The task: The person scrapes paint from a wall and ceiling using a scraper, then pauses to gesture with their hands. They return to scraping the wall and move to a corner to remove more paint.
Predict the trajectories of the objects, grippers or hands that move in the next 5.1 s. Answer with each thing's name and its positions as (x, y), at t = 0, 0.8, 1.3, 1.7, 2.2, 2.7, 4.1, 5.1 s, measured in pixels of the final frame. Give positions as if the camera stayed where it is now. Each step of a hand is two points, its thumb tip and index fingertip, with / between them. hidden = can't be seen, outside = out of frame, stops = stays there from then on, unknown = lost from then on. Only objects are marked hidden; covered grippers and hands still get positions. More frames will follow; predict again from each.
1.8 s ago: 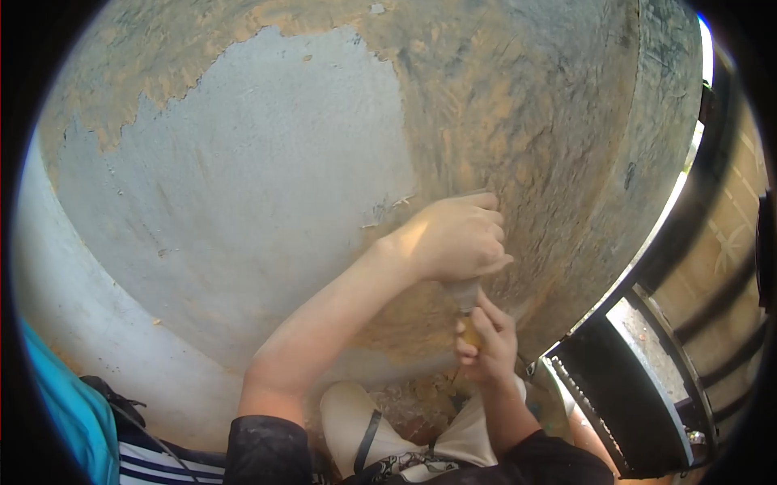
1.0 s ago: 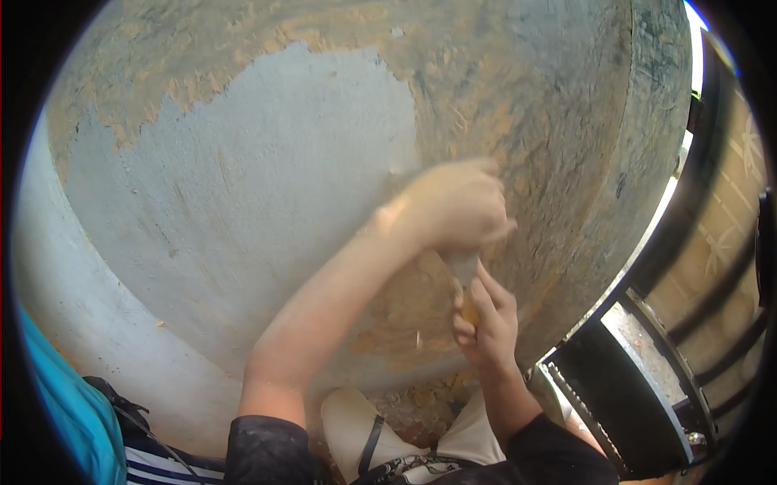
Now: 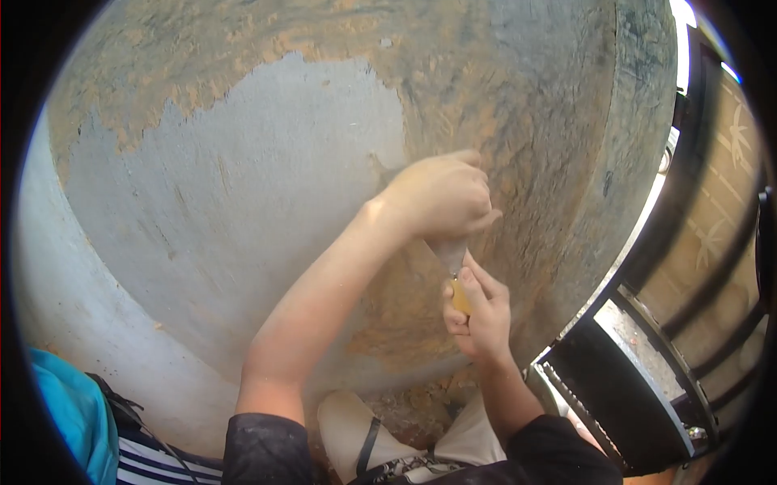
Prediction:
metal paint scraper with yellow handle: (450, 257) (446, 359) (448, 427) (592, 456) hidden hidden hidden (631, 480)
left hand: (498, 217)/(464, 216) (468, 331)/(453, 329) (427, 428)/(425, 400) outside/(348, 475) outside/(371, 454) outside outside outside
right hand: (465, 269)/(455, 244) (454, 360)/(448, 362) (449, 436)/(448, 439) (584, 474)/(577, 478) unknown

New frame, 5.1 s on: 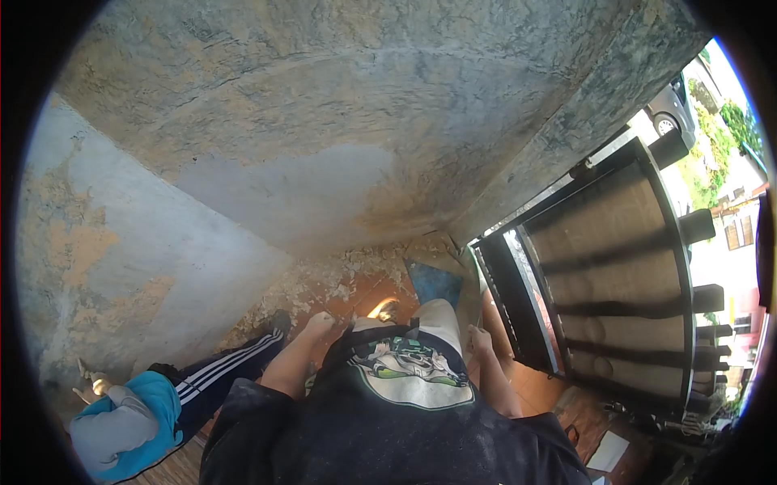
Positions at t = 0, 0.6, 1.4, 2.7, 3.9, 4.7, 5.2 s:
metal paint scraper with yellow handle: (472, 332) (487, 303) (423, 186) (411, 165) (424, 172) (429, 147) (427, 153)
left hand: (334, 321)/(332, 322) (340, 304)/(339, 309) (410, 176)/(407, 173) (415, 150)/(395, 159) (425, 144)/(390, 131) (427, 138)/(421, 146) (426, 150)/(418, 152)
right hand: (471, 325)/(470, 330) (482, 307)/(482, 314) (436, 198)/(427, 182) (435, 172)/(428, 171) (447, 182)/(433, 172) (438, 150)/(442, 162) (439, 155)/(443, 168)

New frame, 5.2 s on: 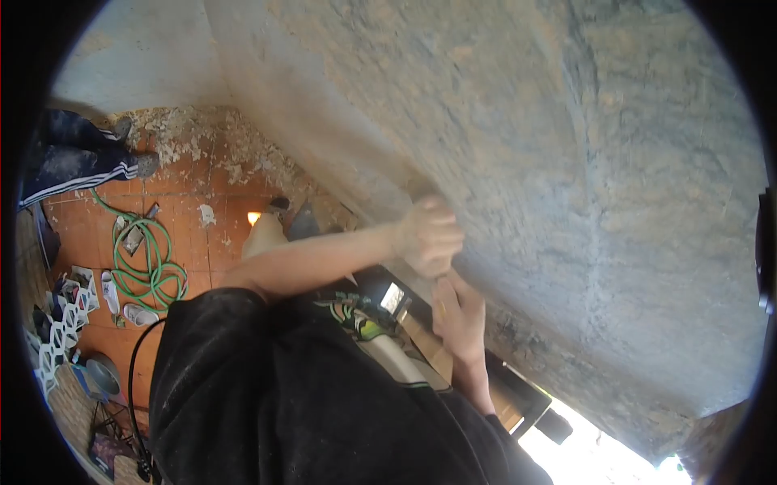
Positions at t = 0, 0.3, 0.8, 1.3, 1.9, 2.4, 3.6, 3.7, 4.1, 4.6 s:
metal paint scraper with yellow handle: (437, 257) (437, 258) (411, 230) (424, 247) (413, 242) (427, 257) (424, 252) (416, 239) (408, 235) (412, 229)
left hand: (441, 251)/(432, 246) (441, 259)/(434, 253) (427, 244)/(422, 237) (431, 244)/(426, 238) (423, 254)/(419, 248) (428, 249)/(424, 240) (438, 241)/(423, 234) (435, 238)/(420, 231) (436, 235)/(422, 227) (441, 233)/(424, 220)
right hand: (443, 278)/(430, 288) (442, 274)/(428, 283) (426, 267)/(418, 255) (428, 276)/(423, 264) (418, 270)/(413, 260) (425, 272)/(419, 262) (423, 264)/(409, 272) (419, 263)/(408, 274) (421, 263)/(405, 276) (426, 253)/(411, 266)

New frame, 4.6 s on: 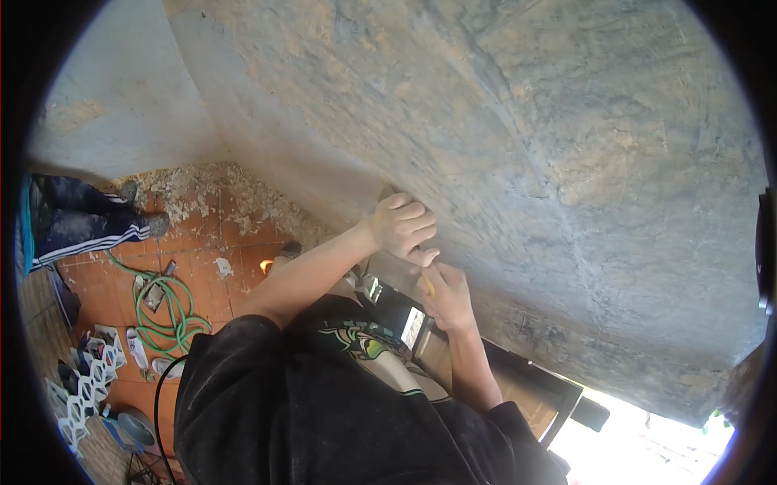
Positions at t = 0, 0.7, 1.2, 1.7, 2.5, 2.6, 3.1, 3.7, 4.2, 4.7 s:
metal paint scraper with yellow handle: (412, 249) (399, 249) (420, 263) (417, 263) (419, 251) (391, 252) (399, 248) (418, 266) (422, 263) (424, 273)
left hand: (437, 246)/(421, 238) (424, 243)/(411, 236) (437, 257)/(424, 249) (428, 249)/(417, 242) (435, 249)/(424, 242) (418, 247)/(406, 239) (418, 248)/(407, 242) (433, 251)/(421, 244) (429, 244)/(413, 241) (439, 262)/(423, 256)
right hand: (428, 268)/(417, 282) (411, 273)/(401, 278) (420, 279)/(408, 286) (422, 275)/(408, 283) (428, 269)/(412, 277) (408, 266)/(394, 275) (411, 270)/(403, 287) (422, 273)/(415, 293) (422, 271)/(416, 291) (427, 287)/(420, 306)

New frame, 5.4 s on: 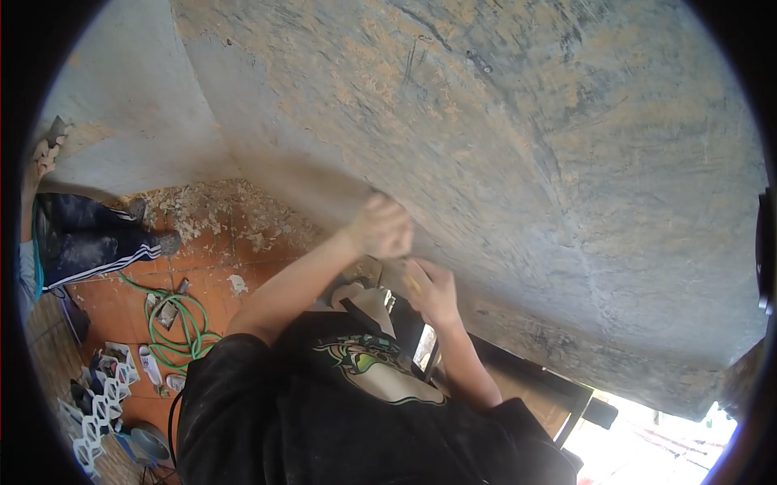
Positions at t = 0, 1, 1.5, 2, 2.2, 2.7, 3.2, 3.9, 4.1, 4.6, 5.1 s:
metal paint scraper with yellow handle: (396, 251) (407, 258) (402, 352) (356, 406) (344, 418) (400, 469) (381, 481) outside outside outside outside
left hand: (407, 230)/(398, 230) (423, 256)/(413, 254) (363, 276)/(355, 273) (291, 288)/(287, 276) (283, 311)/(279, 300) (400, 437)/(391, 431) (410, 478)/outside outside outside outside outside
right hand: (408, 263)/(403, 276) (420, 282)/(413, 287) (397, 368)/(398, 365) (356, 412)/(352, 417) (342, 425)/(339, 426) (376, 484)/(381, 476) outside/(356, 476) outside outside outside outside

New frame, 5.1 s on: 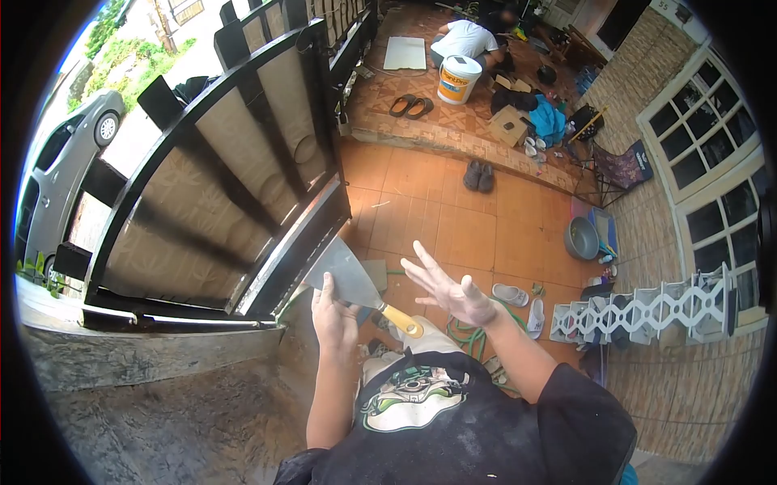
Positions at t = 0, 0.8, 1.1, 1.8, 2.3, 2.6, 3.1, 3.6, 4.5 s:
metal paint scraper with yellow handle: (362, 290) (323, 283) (310, 287) (270, 393) (277, 436) outside outside outside outside
left hand: (327, 275)/(332, 264) (286, 284)/(290, 273) (273, 291)/(275, 278) (255, 398)/(247, 392) (267, 460)/(256, 446) outside outside outside outside
right hand: (477, 276)/(418, 248) (396, 132)/(317, 173) (338, 119)/(283, 181) (256, 428)/(239, 431) (285, 472)/outside (297, 474)/(283, 473) (313, 469)/(325, 464) (267, 457)/(261, 455) (259, 477)/(258, 478)

